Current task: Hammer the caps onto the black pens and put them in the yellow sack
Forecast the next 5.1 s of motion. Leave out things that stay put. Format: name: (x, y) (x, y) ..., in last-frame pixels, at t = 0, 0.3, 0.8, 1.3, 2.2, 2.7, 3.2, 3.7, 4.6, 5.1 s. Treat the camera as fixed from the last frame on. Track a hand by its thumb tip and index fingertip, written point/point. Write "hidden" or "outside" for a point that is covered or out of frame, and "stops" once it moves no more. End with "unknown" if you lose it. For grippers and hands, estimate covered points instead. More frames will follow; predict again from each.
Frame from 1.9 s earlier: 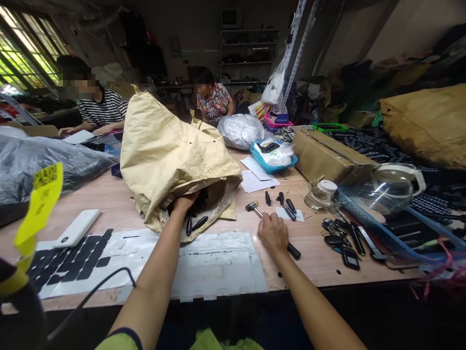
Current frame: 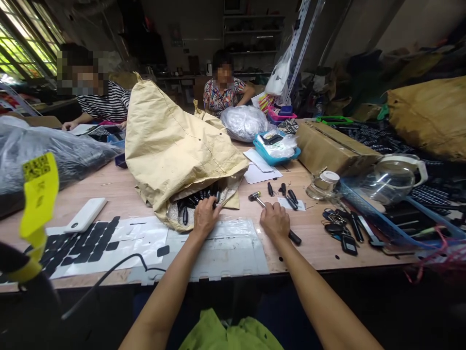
small hammer with black handle: (273, 217) (273, 217) (272, 216) (246, 243) (258, 228) (268, 216) stops
black pen: (216, 199) (209, 214) (225, 228) (225, 226) (229, 228) (226, 227) stops
left hand: (217, 204)/(216, 202) (211, 217)/(211, 209) (226, 231)/(226, 227) (227, 230)/(228, 227) (228, 231)/(229, 228) (228, 228)/(230, 226) (224, 225)/(227, 229) stops
right hand: (264, 209)/(264, 207) (264, 209)/(264, 206) (267, 208)/(264, 206) (246, 243)/(237, 235) (257, 227)/(250, 215) (261, 207)/(257, 200) stops

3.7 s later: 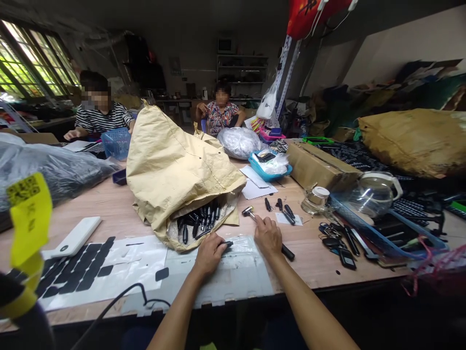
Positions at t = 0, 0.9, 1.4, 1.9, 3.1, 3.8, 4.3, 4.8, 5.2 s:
black pen: (224, 246) (223, 246) (223, 247) (224, 247) (224, 246) (238, 345) hidden hidden hidden
left hand: (223, 244)/(226, 248) (223, 244)/(225, 248) (222, 244)/(224, 249) (222, 244)/(225, 249) (223, 245)/(225, 250) outside unknown

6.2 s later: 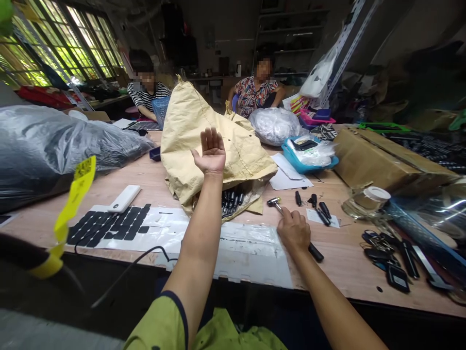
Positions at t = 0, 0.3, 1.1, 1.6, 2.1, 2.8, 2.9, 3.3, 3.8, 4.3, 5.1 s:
black pen: hidden hidden hidden hidden hidden hidden hidden hidden hidden (218, 205) (246, 230)
left hand: (186, 142)/(205, 134) (192, 130)/(209, 133) (156, 97)/(168, 77) (162, 119)/(177, 115) (173, 158)/(190, 167) (186, 168)/(201, 174) (182, 168)/(197, 166) (186, 170)/(199, 188) (217, 197)/(218, 203) (221, 207)/(219, 206) (245, 234)/(247, 230)

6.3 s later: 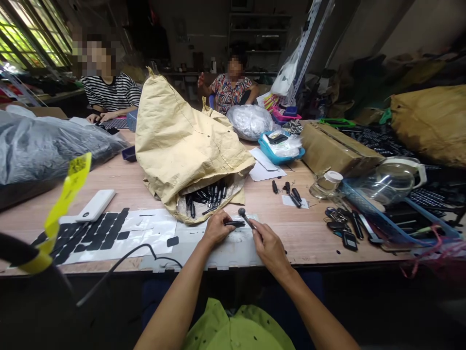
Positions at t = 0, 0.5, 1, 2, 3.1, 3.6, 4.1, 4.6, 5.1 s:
small hammer with black handle: (256, 231) (277, 218) stops
black pen: hidden hidden hidden hidden hidden hidden (206, 205) (226, 218) (230, 224)
right hand: (256, 229)/(246, 218) (271, 210)/(265, 203) stops

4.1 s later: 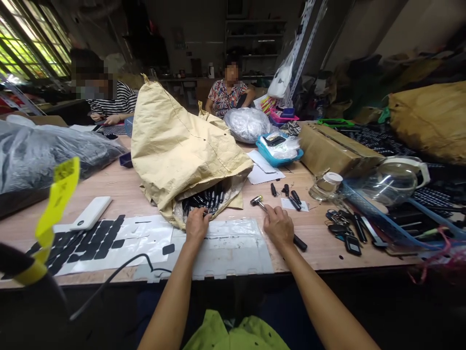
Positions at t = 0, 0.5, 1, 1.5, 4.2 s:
small hammer with black handle: (277, 222) (276, 220) (276, 221) (250, 241) (274, 218)
black pen: (205, 210) (225, 222) (230, 229) (230, 227) hidden
left hand: (207, 213)/(209, 212) (223, 221)/(225, 221) (230, 232)/(230, 227) (230, 231)/(231, 228) (238, 306)/(238, 308)
right hand: (269, 216)/(264, 206) (269, 215)/(264, 206) (269, 214)/(263, 205) (249, 240)/(238, 227) (265, 212)/(262, 201)

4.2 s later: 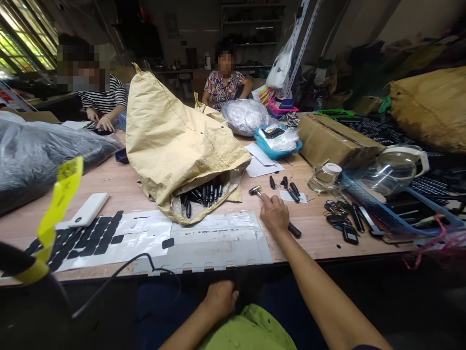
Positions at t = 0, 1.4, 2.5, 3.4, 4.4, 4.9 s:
small hammer with black handle: (273, 211) (272, 209) (249, 232) (274, 212) stops
left hand: (238, 296)/(238, 297) (228, 225)/(228, 220) stops
right hand: (264, 205)/(261, 195) (264, 204)/(261, 195) (247, 231)/(237, 219) (266, 204)/(262, 196) stops

